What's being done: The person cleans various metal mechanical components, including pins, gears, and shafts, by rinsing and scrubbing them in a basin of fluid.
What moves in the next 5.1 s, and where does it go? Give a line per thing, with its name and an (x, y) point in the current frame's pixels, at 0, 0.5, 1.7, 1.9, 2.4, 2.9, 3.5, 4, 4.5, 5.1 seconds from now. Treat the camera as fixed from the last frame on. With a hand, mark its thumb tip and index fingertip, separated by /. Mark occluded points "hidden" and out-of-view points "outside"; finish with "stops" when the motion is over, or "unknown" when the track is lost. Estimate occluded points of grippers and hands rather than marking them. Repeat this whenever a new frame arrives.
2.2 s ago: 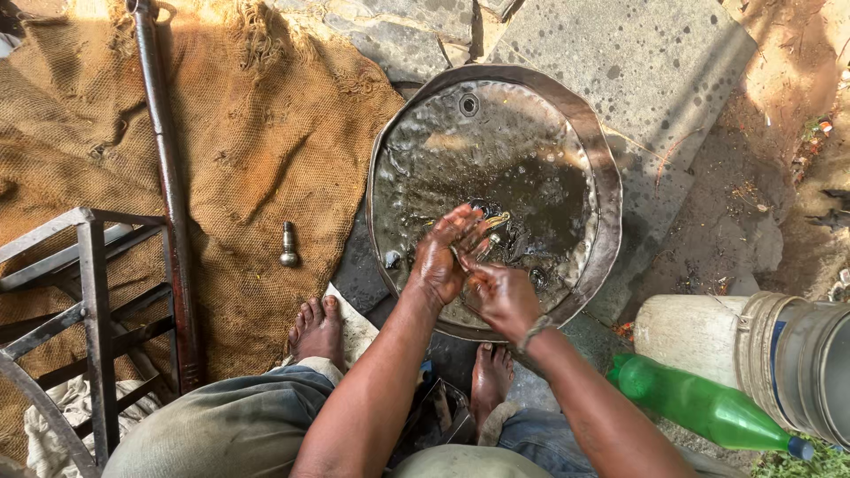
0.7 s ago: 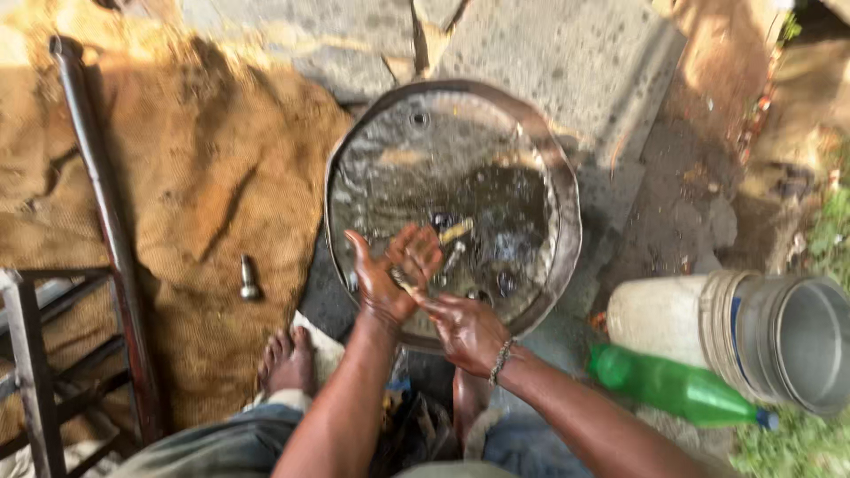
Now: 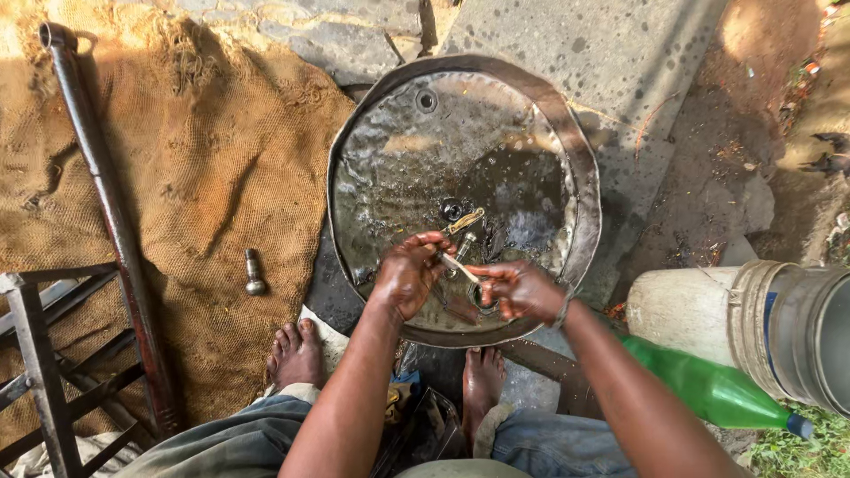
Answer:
cream-handled toothbrush: (464, 270) (546, 241) (412, 281) (436, 277) (434, 272) (431, 263) (443, 271) (444, 276) (500, 249) (477, 253)
left hand: (429, 240)/(436, 235) (398, 244)/(404, 238) (390, 221)/(401, 222) (385, 218)/(405, 221) (404, 224)/(418, 209) (361, 218)/(426, 204) (343, 225)/(426, 219) (389, 225)/(437, 226) (407, 241)/(400, 234) (383, 244)/(388, 233)
right hand: (490, 290)/(473, 272) (546, 220)/(537, 231) (428, 315)/(417, 281) (452, 304)/(438, 268) (458, 296)/(436, 262) (443, 285)/(425, 256) (456, 308)/(444, 283) (461, 298)/(449, 277) (519, 271)/(510, 252) (477, 253)/(462, 230)

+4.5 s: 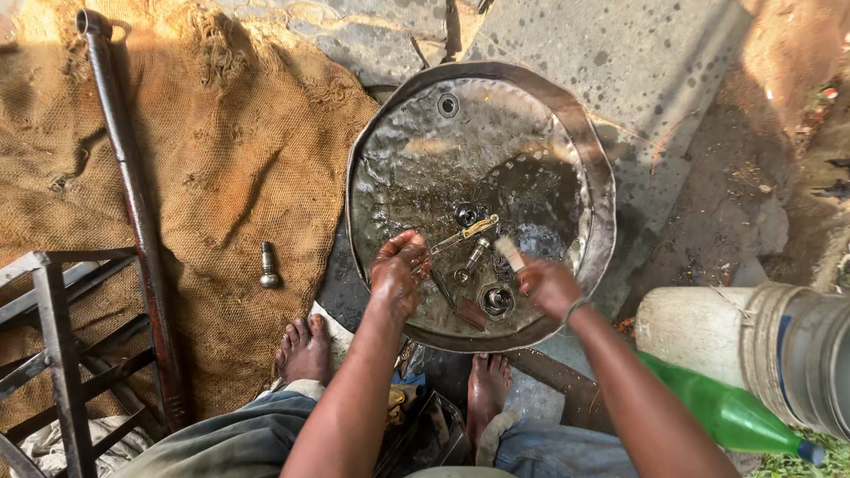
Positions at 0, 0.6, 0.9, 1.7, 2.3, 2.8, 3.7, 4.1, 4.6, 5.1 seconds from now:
cream-handled toothbrush: (513, 258) (489, 260) (449, 266) (446, 269) (426, 300) (435, 310) (457, 263) (567, 234) (463, 233) (473, 274)
small metal nut: (416, 260) (408, 253) (421, 250) hidden hidden hidden (431, 261) (425, 249) (434, 239) (453, 250)
left hand: (422, 245)/(415, 237) (397, 246)/(403, 235) (412, 241)/(417, 230) (372, 239)/(435, 237) (362, 237)/(426, 230) (372, 241)/(438, 239) (438, 247)/(432, 242) (417, 254)/(417, 238) (436, 251)/(427, 228) (448, 248)/(446, 237)
right hand: (530, 281)/(522, 261) (490, 261)/(475, 236) (464, 279)/(444, 257) (469, 307)/(443, 277) (465, 322)/(438, 292) (463, 320)/(440, 294) (485, 284)/(460, 260) (552, 241)/(546, 214) (482, 259)/(461, 233) (487, 299)/(475, 265)

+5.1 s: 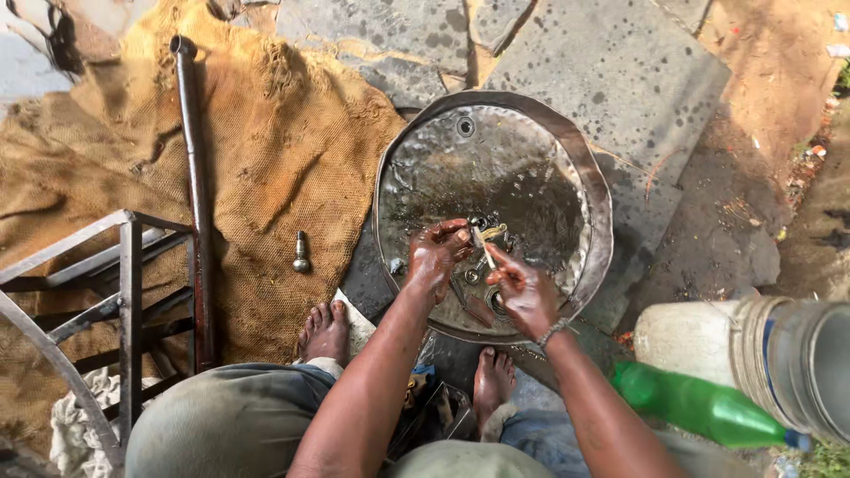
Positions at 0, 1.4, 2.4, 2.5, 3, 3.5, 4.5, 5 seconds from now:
cream-handled toothbrush: (487, 254) (480, 280) (529, 251) (549, 261) (552, 215) (577, 225) (556, 229) (523, 217)
small metal nut: (470, 234) (371, 232) (296, 236) stops
left hand: (466, 231)/(465, 223) (384, 236)/(372, 225) (326, 204)/(309, 201) (364, 195)/(350, 188) (477, 287)/(475, 268) (472, 285)/(467, 272) (460, 275)/(452, 266) (461, 280)/(454, 270)
right hand: (499, 277)/(489, 245) (487, 309)/(478, 290) (523, 291)/(521, 281) (543, 286)/(546, 277) (517, 258)/(528, 250) (553, 270)/(553, 268) (552, 270)/(559, 270) (513, 266)/(518, 260)

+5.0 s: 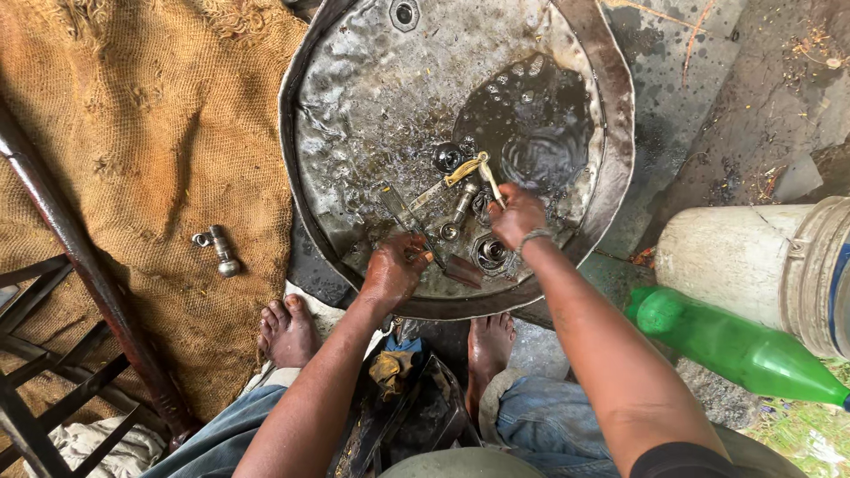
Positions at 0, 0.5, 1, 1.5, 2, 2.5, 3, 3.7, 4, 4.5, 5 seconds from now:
cream-handled toothbrush: (494, 187) (525, 188) (536, 179) (535, 195) stops
round metal bearing cup: (528, 228) (528, 228) (528, 228) (437, 232) (379, 218) (380, 227) (385, 217) (393, 231) (387, 255) (440, 271) (433, 291)
small dark oily rag: (483, 208) (483, 208) (483, 208) (483, 208) (483, 208) (483, 208) (492, 194) (473, 189) (470, 210) (463, 252) (454, 310)
left hand: (430, 256)/(421, 240) (429, 258)/(424, 240) (431, 259)/(423, 242) (413, 221)/(435, 230) (361, 201)/(385, 196) (364, 206)/(391, 210) (369, 190)/(391, 196) (382, 201)/(401, 212) (382, 222)/(397, 226) (440, 230)/(463, 230) (425, 237)/(449, 245)
right hand: (500, 207)/(506, 197) (516, 206)/(521, 201) (535, 224)/(531, 212) (449, 227)/(445, 221) (446, 191)/(436, 180) (518, 203)/(516, 205) (504, 186)/(509, 181) (491, 185)/(481, 163) (407, 293)/(386, 279) (430, 327)/(421, 313) (488, 239)/(487, 245)

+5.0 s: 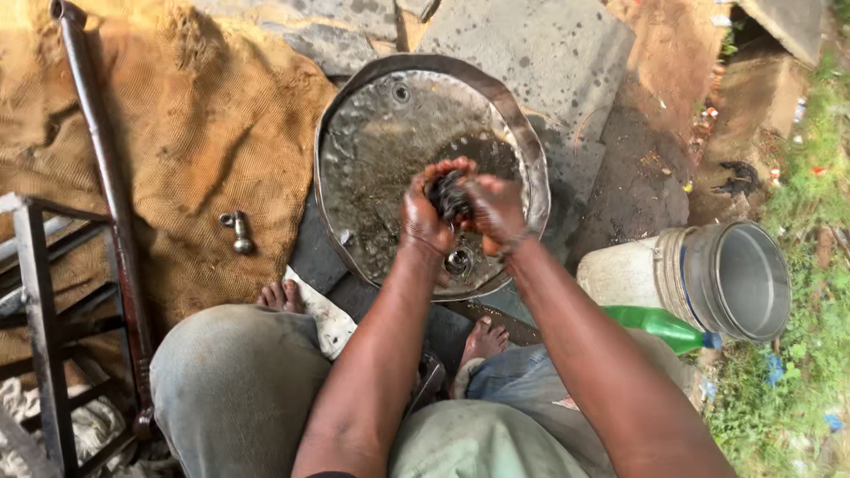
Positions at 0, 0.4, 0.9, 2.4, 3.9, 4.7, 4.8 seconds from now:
round metal bearing cup: (441, 194) (430, 188) hidden (429, 204) (435, 212) (439, 205) (439, 203)
small dark oily rag: (456, 198) (433, 186) hidden hidden hidden hidden hidden
left hand: (436, 169)/(451, 170) (418, 158)/(440, 159) (436, 190)/(449, 186) (428, 171)/(444, 183) (432, 173)/(453, 193) (435, 177)/(451, 178) (439, 184)/(455, 183)
right hand: (469, 187)/(468, 193) (443, 195)/(436, 178) (442, 216)/(449, 226) (445, 223)/(434, 212) (444, 227)/(437, 221) (449, 209)/(446, 207) (453, 216)/(450, 215)

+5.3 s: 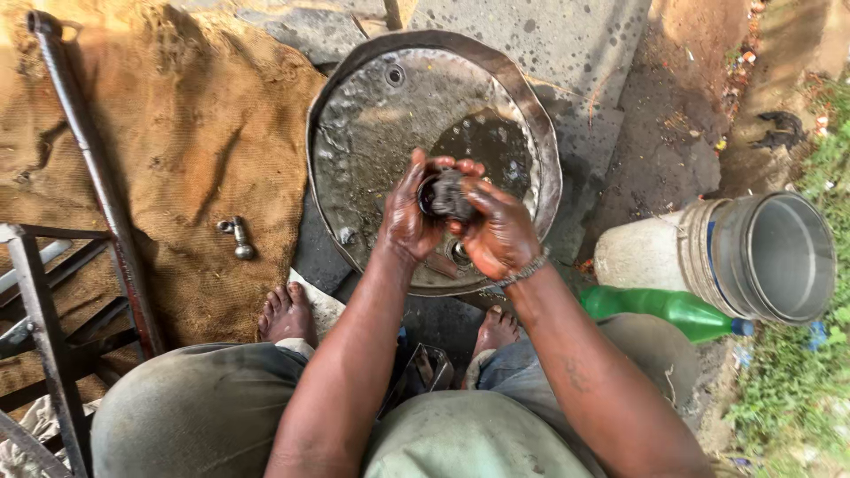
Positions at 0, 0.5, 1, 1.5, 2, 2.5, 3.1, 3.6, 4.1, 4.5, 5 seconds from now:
round metal bearing cup: (432, 195) (427, 203) (441, 203) (436, 206) (439, 212) (427, 222) (435, 209) (441, 198) (441, 198) (446, 203) (458, 205)
small dark oily rag: (453, 195) (447, 208) (456, 194) (443, 213) (455, 209) (434, 227) (440, 227) (503, 212) (452, 206) (465, 206) (483, 218)
left hand: (414, 152)/(448, 164) (412, 167)/(449, 170) (436, 169)/(458, 163) (437, 170)/(459, 169) (438, 181)/(458, 174) (433, 186)/(463, 177) (436, 182)/(459, 188) (420, 169)/(438, 175) (439, 173)/(435, 184) (445, 177)/(440, 181) (448, 203)/(455, 188)
right hand: (472, 188)/(458, 184) (463, 227)/(451, 204) (459, 199)/(457, 186) (453, 219)/(444, 199) (452, 216)/(449, 204) (439, 238)/(434, 230) (445, 231)/(436, 217) (512, 197)/(509, 183) (464, 210)/(451, 194) (463, 193)/(459, 191) (481, 198)/(478, 192)

